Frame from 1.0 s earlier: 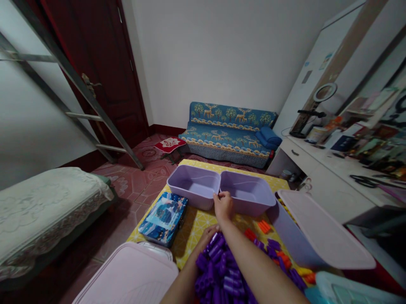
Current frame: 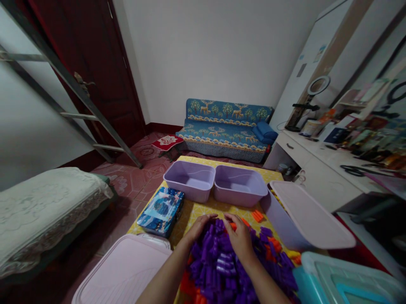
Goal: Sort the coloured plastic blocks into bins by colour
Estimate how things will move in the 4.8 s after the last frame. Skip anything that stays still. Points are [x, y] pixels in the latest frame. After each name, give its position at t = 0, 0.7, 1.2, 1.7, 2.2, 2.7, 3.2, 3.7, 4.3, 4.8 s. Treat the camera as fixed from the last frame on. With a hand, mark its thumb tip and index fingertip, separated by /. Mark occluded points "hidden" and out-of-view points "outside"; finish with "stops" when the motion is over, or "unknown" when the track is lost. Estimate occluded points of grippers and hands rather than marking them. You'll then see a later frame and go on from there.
pale pink bin lid: [124, 272] [124, 272] [124, 272] [129, 278] [130, 278] [122, 260] [168, 274] outside [140, 278] [133, 285]
left hand: [212, 215]/[219, 216] [184, 230]/[187, 224] outside/[143, 301] outside [98, 270]/[97, 269] [80, 263]/[80, 258] [132, 278]/[127, 279] outside/[82, 301] [147, 263]/[148, 250] [215, 273]/[218, 254]
right hand: [226, 219]/[223, 215] [226, 232]/[222, 230] [220, 247]/[216, 244] [208, 263]/[201, 263] outside [171, 293]/[176, 265] [214, 273]/[213, 255] outside/[165, 292] [285, 240]/[275, 231] [340, 228]/[339, 231]

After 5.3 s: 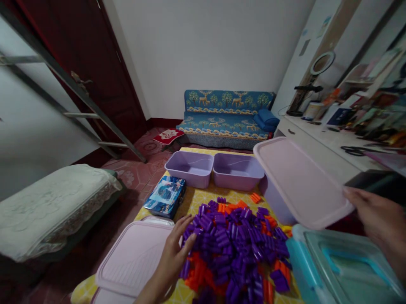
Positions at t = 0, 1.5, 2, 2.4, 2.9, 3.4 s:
purple plastic bin: [277, 201] [277, 201] hidden hidden hidden [220, 195]
pale pink bin lid: [301, 181] hidden [151, 247] stops
bunch of yellow blocks: hidden [288, 191] hidden hidden hidden [219, 204]
right hand: [342, 189]/[337, 187] [297, 191]/[295, 187] unknown

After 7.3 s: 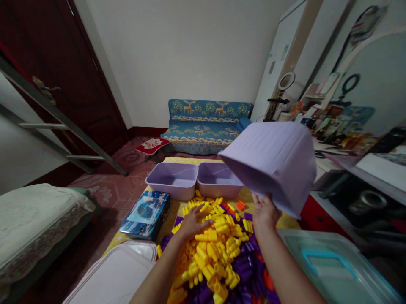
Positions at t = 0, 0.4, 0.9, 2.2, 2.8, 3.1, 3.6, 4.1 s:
purple plastic bin: hidden [280, 186] [267, 191] [271, 197] [275, 200] stops
clear lid with blue handle: [330, 269] [330, 269] [330, 269] [330, 269] [338, 281] [332, 274] [333, 275] [335, 280]
teal plastic box: [320, 277] [320, 277] [320, 277] [320, 277] [324, 291] [318, 285] [317, 287] [326, 295]
left hand: [212, 221]/[210, 215] [213, 220]/[210, 215] [213, 220]/[211, 215] [212, 220]/[210, 215] [212, 219]/[209, 216] [209, 217]/[209, 215] [205, 218]/[205, 210] [286, 268]/[283, 242]

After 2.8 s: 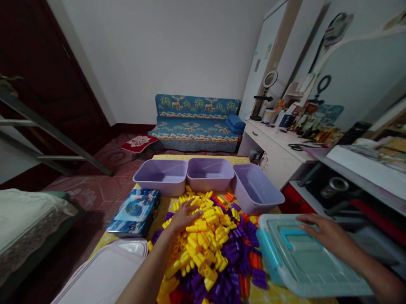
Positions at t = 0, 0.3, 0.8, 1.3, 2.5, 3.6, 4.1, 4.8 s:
clear lid with blue handle: [308, 252] [304, 247] [304, 248] [305, 251] [307, 251] [313, 254] [316, 249] [217, 239]
teal plastic box: [297, 262] [292, 258] [292, 260] [298, 265] [301, 264] [309, 266] [311, 263] [306, 268]
left hand: [202, 212]/[200, 209] [199, 210]/[200, 208] [195, 210]/[195, 204] [267, 246]/[265, 225] [264, 258]/[271, 230] [292, 301]/[289, 258] [293, 302]/[288, 255] [174, 240]/[167, 198]
right hand: [299, 223]/[295, 220] [302, 235]/[297, 232] [297, 234]/[293, 232] [313, 232]/[311, 222] [333, 237]/[329, 242] unknown

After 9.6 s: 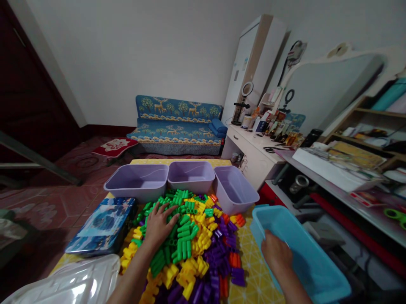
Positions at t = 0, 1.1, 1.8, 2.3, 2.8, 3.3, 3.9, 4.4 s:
teal plastic box: [297, 252] [268, 234] [269, 234] [255, 233] stops
left hand: [176, 214]/[176, 207] [176, 215]/[176, 207] [177, 216]/[176, 206] [147, 214]/[147, 203] [117, 238]/[118, 215] [123, 235]/[128, 214] [80, 223]/[85, 199] [64, 240]/[55, 242]
right hand: [269, 239]/[266, 234] [287, 271]/[266, 258] [280, 268]/[261, 253] [240, 256]/[231, 251] [215, 261]/[206, 264] [205, 265]/[194, 270] [172, 263]/[156, 273] [124, 240]/[114, 238]

